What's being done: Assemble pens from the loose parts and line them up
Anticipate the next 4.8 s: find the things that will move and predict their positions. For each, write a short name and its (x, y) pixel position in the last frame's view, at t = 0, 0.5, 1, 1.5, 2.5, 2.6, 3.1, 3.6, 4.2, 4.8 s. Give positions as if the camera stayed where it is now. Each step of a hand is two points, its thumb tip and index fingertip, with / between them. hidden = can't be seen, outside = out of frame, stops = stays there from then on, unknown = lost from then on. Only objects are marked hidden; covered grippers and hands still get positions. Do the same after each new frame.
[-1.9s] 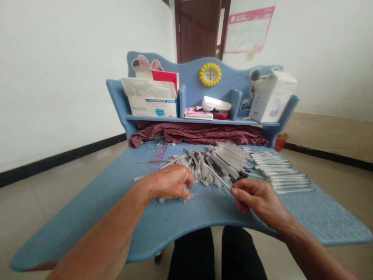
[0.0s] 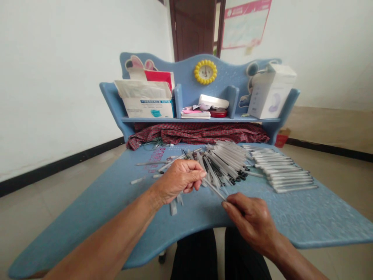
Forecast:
translucent gel pen: (216, 190) (229, 192) (266, 189) (294, 188) stops
left hand: (208, 174)/(202, 179) (213, 179)/(212, 183) (203, 170)/(202, 174) (191, 181)/(187, 186) (191, 189)/(188, 192) (193, 188)/(190, 191) (198, 187)/(194, 190) (200, 176)/(201, 176) (209, 196)/(209, 196) (197, 178)/(198, 179)
right hand: (224, 205)/(226, 215) (243, 198)/(240, 200) unknown

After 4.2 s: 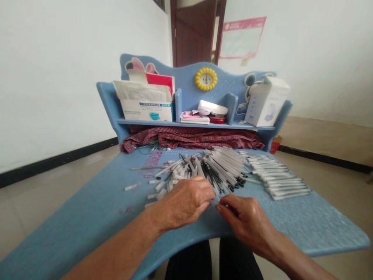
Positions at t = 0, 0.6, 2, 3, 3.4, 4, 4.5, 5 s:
left hand: (210, 203)/(210, 204) (198, 184)/(198, 186) (198, 186)/(198, 186) (199, 186)/(199, 186) (199, 186)/(199, 187) (198, 187)/(199, 187) (198, 185)/(198, 187) (191, 177)/(193, 178)
right hand: (221, 206)/(222, 215) (227, 196)/(230, 201) (219, 195)/(222, 196) (230, 197)/(234, 200) (229, 197)/(231, 197) (220, 193)/(222, 195) (227, 189)/(226, 198) (249, 197)/(242, 199)

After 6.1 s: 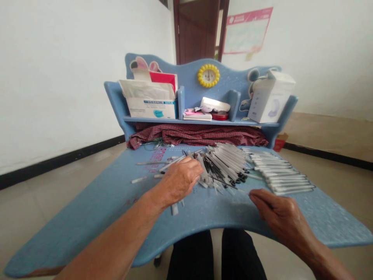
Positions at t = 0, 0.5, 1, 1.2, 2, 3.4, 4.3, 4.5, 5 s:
translucent pen barrel with dark end: hidden hidden (209, 168) (208, 164) (210, 170) (213, 186) (215, 196) stops
thin pen refill: (238, 190) (231, 179) (235, 163) hidden hidden hidden hidden hidden hidden
small black pen tip: hidden hidden hidden hidden (238, 180) (224, 184) (226, 195) stops
right hand: (253, 198)/(248, 203) (242, 189)/(238, 195) (244, 171)/(240, 174) (247, 181)/(245, 185) (241, 183)/(240, 182) (226, 188)/(225, 189) (228, 200)/(225, 201) (229, 202)/(225, 204) (224, 201)/(221, 197)

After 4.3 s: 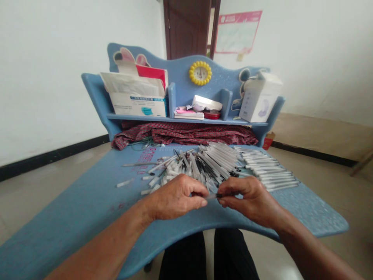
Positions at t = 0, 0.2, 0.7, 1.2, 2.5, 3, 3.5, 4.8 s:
translucent pen barrel with dark end: (207, 198) (208, 201) (207, 199) (207, 200) (208, 194) (204, 178) (195, 169) (159, 162)
left hand: (206, 205)/(208, 210) (205, 207)/(204, 214) (204, 206)/(205, 211) (204, 208)/(206, 209) (206, 199)/(207, 202) (200, 182)/(200, 186) (190, 173)/(189, 178) (168, 149)/(164, 149)
right hand: (221, 202)/(218, 202) (221, 203)/(218, 205) (217, 203)/(214, 199) (219, 201)/(223, 210) (215, 195)/(224, 213) (207, 174)/(212, 191) (199, 165)/(202, 181) (181, 200)/(178, 196)

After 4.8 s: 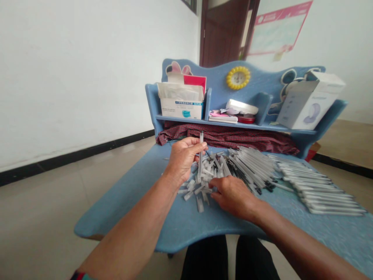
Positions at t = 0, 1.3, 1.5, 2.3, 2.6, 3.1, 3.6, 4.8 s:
translucent pen barrel with dark end: (200, 156) (210, 161) (212, 161) (220, 164) (222, 164) (224, 165) (219, 168) hidden
translucent pen cap: (209, 191) (215, 189) (219, 188) (230, 187) (231, 189) (233, 188) (223, 193) hidden
left hand: (209, 145)/(205, 145) (216, 147)/(212, 147) (217, 148)/(214, 148) (224, 154)/(222, 159) (227, 156)/(224, 161) (230, 157)/(227, 162) (226, 151)/(219, 158) (234, 165)/(225, 175)
right hand: (214, 194)/(211, 190) (214, 191)/(219, 195) (216, 188)/(222, 191) (228, 188)/(227, 190) (231, 191)/(229, 191) (232, 190)/(230, 191) (234, 193)/(224, 182) unknown

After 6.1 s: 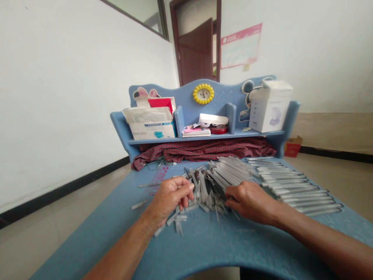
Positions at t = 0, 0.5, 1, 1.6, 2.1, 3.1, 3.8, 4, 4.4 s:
empty translucent pen barrel: hidden hidden hidden hidden (194, 176) (185, 169) (189, 168) (194, 171) (202, 176)
left hand: (197, 187)/(193, 193) (199, 194)/(205, 192) (200, 182)/(198, 187) (200, 177)/(200, 179) (198, 170)/(196, 177) (184, 164)/(184, 165) (193, 168)/(191, 169) (197, 171)/(197, 172) (203, 174)/(204, 174)
right hand: (229, 201)/(233, 203) (229, 205)/(232, 203) (228, 210)/(231, 207) (228, 212)/(232, 208) unknown

